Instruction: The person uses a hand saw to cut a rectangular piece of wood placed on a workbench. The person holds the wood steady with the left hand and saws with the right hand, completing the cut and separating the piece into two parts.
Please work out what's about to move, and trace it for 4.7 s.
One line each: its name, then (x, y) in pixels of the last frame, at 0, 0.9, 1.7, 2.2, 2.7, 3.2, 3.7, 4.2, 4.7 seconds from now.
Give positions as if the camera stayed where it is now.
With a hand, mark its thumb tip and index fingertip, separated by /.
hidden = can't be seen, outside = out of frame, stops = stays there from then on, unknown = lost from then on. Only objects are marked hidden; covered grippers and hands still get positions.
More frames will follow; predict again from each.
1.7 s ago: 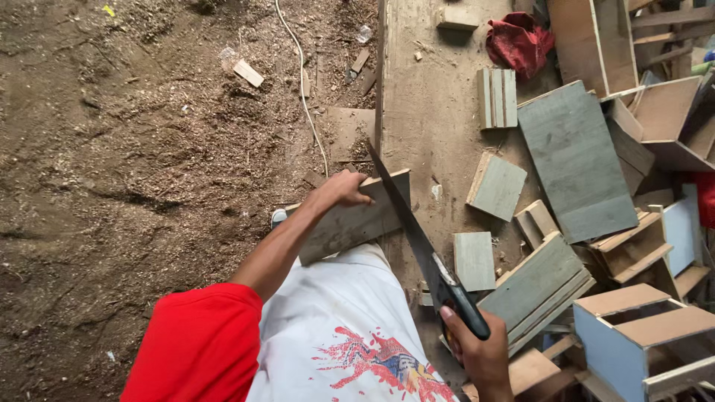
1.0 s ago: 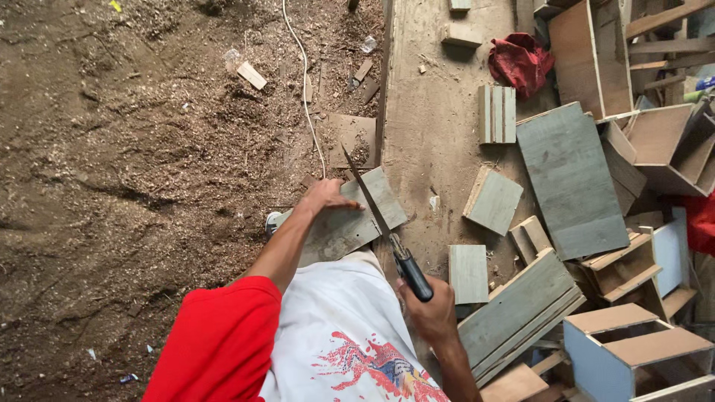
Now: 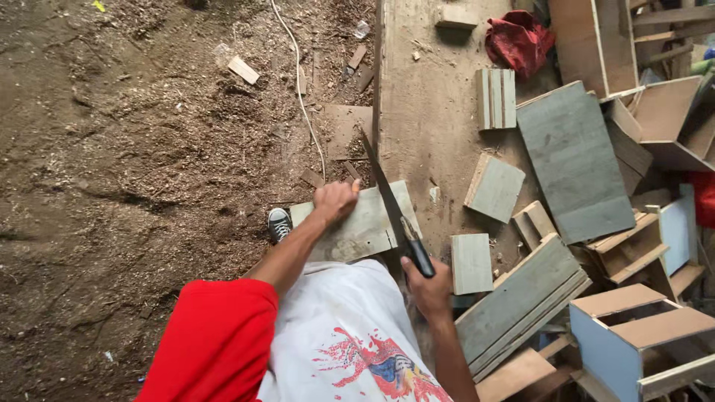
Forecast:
hand saw with black handle: (399, 218) (420, 252) (402, 232) (420, 270) (404, 232) (418, 261) (414, 248) (389, 208) (377, 175)
right hand: (404, 256)/(411, 272) (436, 290)/(447, 301) (410, 276)/(418, 288) (437, 328)/(449, 345) (414, 278)/(417, 286) (438, 310)/(443, 320) (426, 283)/(435, 299) (393, 246)/(404, 260) (379, 211)/(388, 220)

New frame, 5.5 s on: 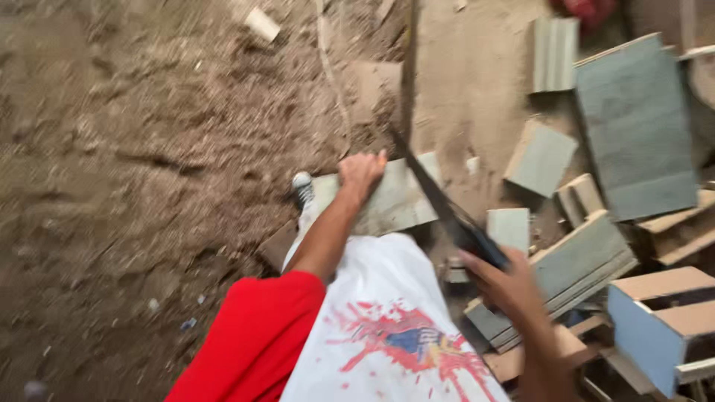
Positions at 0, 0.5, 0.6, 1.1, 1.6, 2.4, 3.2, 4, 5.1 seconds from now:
hand saw with black handle: (448, 212) (417, 171) (435, 203) (418, 169) (431, 198) (484, 189) (495, 206) (437, 200) (424, 186)
rectangular wooden board: (377, 199) (374, 197) (371, 199) (377, 194) (375, 203) (391, 229) (393, 227) (383, 193) (375, 197)
left hand: (383, 151)/(371, 165) (381, 151)/(368, 167) (384, 150)/(371, 162) (384, 150)/(369, 168) (396, 196)/(368, 181) (411, 202)/(385, 203) (391, 259)/(404, 213) (404, 191)/(385, 165) (395, 196)/(370, 173)
right hand: (469, 260)/(477, 274) (422, 210)/(438, 227) (448, 240)/(463, 260) (418, 198)/(428, 218) (448, 241)/(453, 246) (488, 271)/(494, 277) (495, 275)/(500, 289) (443, 253)/(449, 258) (435, 230)/(441, 241)

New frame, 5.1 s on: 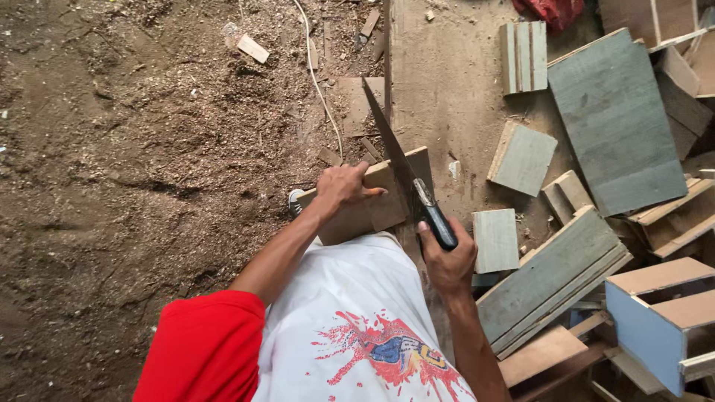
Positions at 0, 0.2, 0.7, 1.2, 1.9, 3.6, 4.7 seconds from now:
hand saw with black handle: (410, 181) (410, 186) (412, 186) (411, 185) (439, 237) (405, 212) (435, 246)
left hand: (385, 195)/(361, 174) (385, 197)/(363, 175) (387, 196)/(359, 175) (388, 196)/(362, 175) (378, 187)/(351, 178) (364, 160)/(347, 180) (369, 161)/(349, 179)
right hand: (423, 223)/(430, 235) (423, 226)/(432, 235) (427, 237)/(433, 237) (428, 233)/(438, 236) (462, 279)/(480, 285) (426, 250)/(434, 268) (460, 284)/(469, 314)

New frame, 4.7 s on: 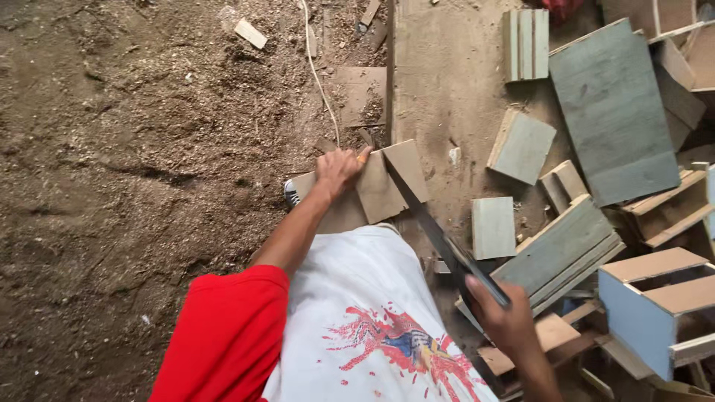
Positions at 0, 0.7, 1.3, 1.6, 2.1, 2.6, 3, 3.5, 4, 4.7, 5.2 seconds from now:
hand saw with black handle: (438, 237) (447, 251) (438, 241) (402, 192) (429, 228) (443, 250) (394, 169) (433, 205) (452, 232) (452, 223) (465, 246)
right hand: (462, 274)/(471, 303) (475, 290)/(481, 312) (468, 282)/(478, 315) (426, 226)/(435, 248) (458, 262)/(468, 290) (476, 299)/(477, 297) (416, 199)/(423, 221) (460, 219)/(469, 245) (487, 246)/(502, 278) (481, 232)/(495, 263) (514, 287)/(522, 306)

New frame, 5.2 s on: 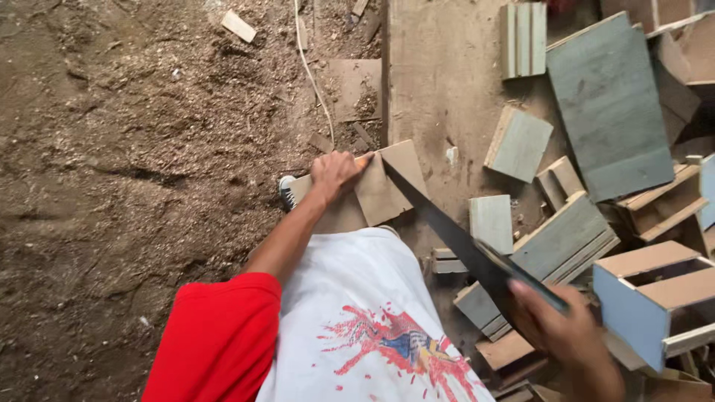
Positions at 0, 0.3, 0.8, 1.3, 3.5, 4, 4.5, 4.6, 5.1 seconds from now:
hand saw with black handle: (467, 248) (416, 200) (478, 252) (446, 239) (445, 237) (467, 222) (426, 176) (459, 194) (408, 168)
right hand: (517, 289)/(525, 309) (443, 220)/(446, 243) (528, 283)/(546, 322) (483, 268)/(486, 287) (482, 265)/(488, 276) (513, 253)/(533, 236) (440, 172)/(460, 149) (493, 202)/(512, 191) (418, 163)/(434, 149)

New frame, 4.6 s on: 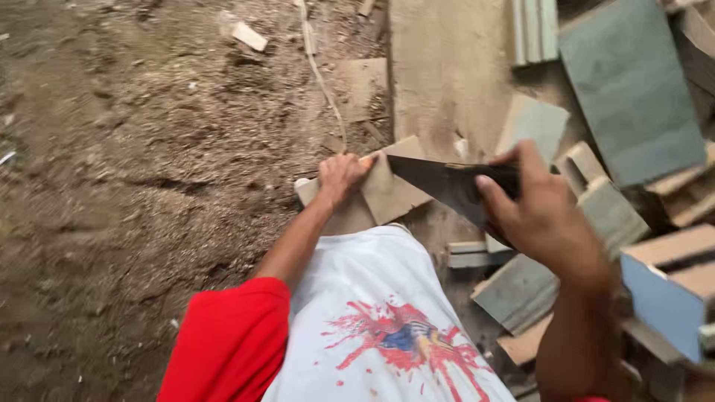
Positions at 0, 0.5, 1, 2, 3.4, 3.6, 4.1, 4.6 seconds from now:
hand saw with black handle: (452, 184) (400, 162) (394, 163) (432, 183) (388, 176) (444, 188) (404, 178) (390, 176)
rectangular wooden board: (364, 189) (359, 191) (356, 190) (357, 188) (348, 196) (358, 191) (357, 193) (352, 192)
right hand: (486, 190)/(505, 176) (409, 157)/(424, 142) (395, 154)/(411, 139) (454, 183)/(475, 164) (393, 158)/(415, 137) (471, 163)/(490, 154) (410, 158)/(437, 140) (395, 161)/(416, 148)

